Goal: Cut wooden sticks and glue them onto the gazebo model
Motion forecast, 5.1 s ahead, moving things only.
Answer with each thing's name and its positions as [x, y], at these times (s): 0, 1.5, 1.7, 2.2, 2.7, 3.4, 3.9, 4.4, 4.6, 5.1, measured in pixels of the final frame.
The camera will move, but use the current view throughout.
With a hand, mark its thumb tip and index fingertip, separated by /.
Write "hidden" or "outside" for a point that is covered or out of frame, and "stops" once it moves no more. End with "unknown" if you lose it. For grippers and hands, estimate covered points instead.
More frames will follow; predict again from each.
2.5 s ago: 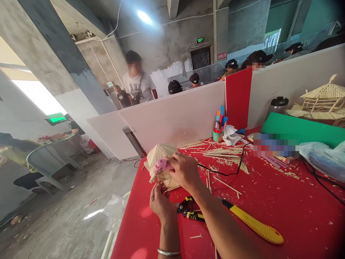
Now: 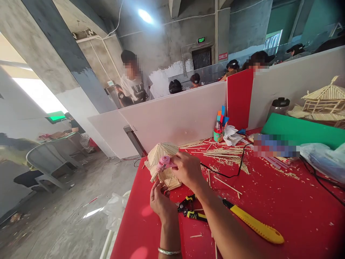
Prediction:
pink hot glue gun: [165, 163] [166, 163] [166, 163] [168, 162] [170, 161] [178, 164] stops
left hand: [161, 184]/[158, 182] [159, 186]/[159, 190] [158, 185]/[159, 196] [161, 187]/[154, 182] [164, 181]/[158, 178] [163, 182]/[160, 178] [163, 181]/[162, 185] [163, 179]/[164, 177] stops
right hand: [175, 163]/[168, 159] [177, 164]/[169, 160] [177, 164]/[169, 160] [178, 164]/[172, 160] [179, 163]/[173, 159] [185, 169]/[182, 165] [184, 170]/[182, 166] [184, 169]/[182, 166] [184, 169]/[181, 165] [184, 169]/[180, 162]

